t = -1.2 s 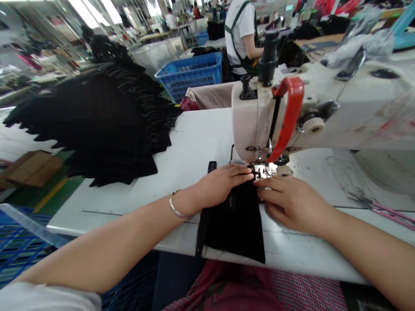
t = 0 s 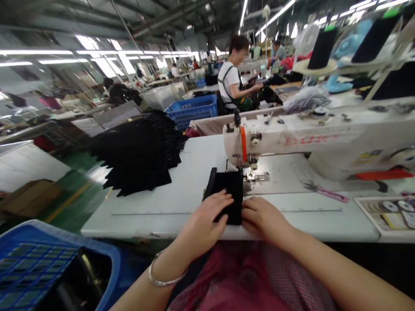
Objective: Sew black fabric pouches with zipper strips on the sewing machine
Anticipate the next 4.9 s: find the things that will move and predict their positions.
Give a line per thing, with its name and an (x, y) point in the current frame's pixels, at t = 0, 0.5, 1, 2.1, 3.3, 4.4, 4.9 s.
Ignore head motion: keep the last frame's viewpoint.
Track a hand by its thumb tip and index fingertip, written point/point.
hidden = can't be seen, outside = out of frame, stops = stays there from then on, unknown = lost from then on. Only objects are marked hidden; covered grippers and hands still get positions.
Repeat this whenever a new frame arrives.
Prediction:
black zipper pouch: (226, 195) (227, 197) (228, 199) (229, 198) (228, 198) (226, 179) (226, 170)
left hand: (223, 216)/(233, 203) (239, 221)/(242, 220) (242, 228)/(245, 227) (241, 235)/(248, 227) (238, 240)/(246, 233) (237, 205)/(244, 204) (237, 190)/(243, 190)
right hand: (242, 222)/(241, 222) (248, 231)/(244, 229) (256, 239)/(251, 236) (255, 239)/(250, 234) (254, 236)/(246, 230) (250, 209)/(244, 204) (248, 195)/(243, 189)

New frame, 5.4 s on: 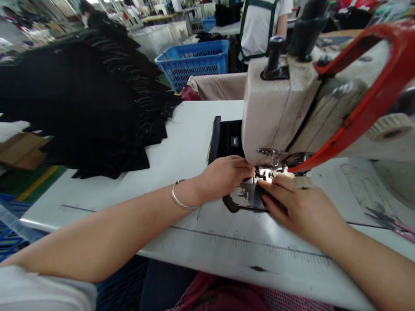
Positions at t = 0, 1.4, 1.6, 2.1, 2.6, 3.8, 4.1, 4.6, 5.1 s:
black zipper pouch: (231, 147) (220, 204) (221, 201) (218, 199) (219, 180) (223, 167) stops
left hand: (250, 174)/(256, 177) (245, 194)/(257, 183) (247, 193)/(258, 182) (256, 238)/(263, 212) (254, 209)/(262, 192) (257, 193)/(261, 190) stops
right hand: (267, 197)/(261, 183) (272, 202)/(257, 192) (273, 201)/(260, 192) (273, 209)/(261, 204) (274, 198)/(260, 188) (274, 198)/(268, 194) (270, 201)/(263, 196) (267, 196)/(262, 190) (268, 195)/(267, 190)

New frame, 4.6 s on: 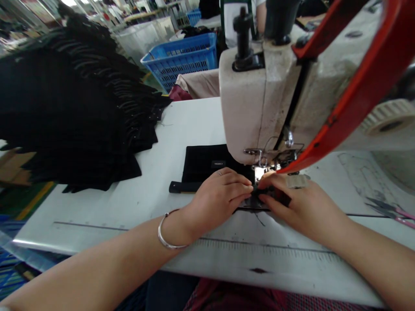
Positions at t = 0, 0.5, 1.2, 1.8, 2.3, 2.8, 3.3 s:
black zipper pouch: (215, 167) (214, 165) (215, 165) (214, 165) (215, 158) stops
left hand: (252, 193)/(256, 193) (253, 192)/(256, 192) (253, 191)/(256, 194) (252, 189)/(256, 193) (251, 179)/(255, 181) (250, 176)/(254, 177) (250, 175)/(255, 177)
right hand: (264, 195)/(259, 188) (266, 194)/(264, 188) (265, 197)/(258, 191) (264, 191)/(256, 192) (265, 183)/(259, 181) (265, 181)/(259, 178) (265, 180)/(258, 177)

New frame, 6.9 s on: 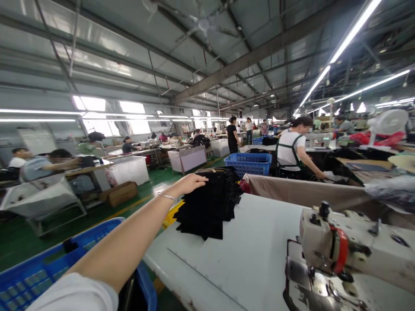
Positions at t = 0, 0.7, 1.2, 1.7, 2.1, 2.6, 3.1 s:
black zipper pouch: (209, 179) (240, 240) outside outside outside outside outside

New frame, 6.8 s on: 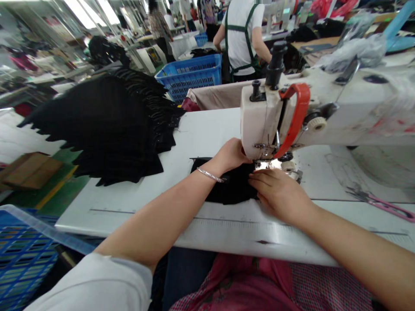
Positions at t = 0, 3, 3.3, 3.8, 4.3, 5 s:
left hand: (251, 161)/(252, 157) (262, 207)/(260, 177) (260, 205)/(261, 177) (258, 204)/(261, 178) (257, 208)/(261, 178) (255, 195)/(262, 188)
right hand: (258, 189)/(247, 181) (282, 189)/(272, 175) (269, 176)/(262, 169) unknown

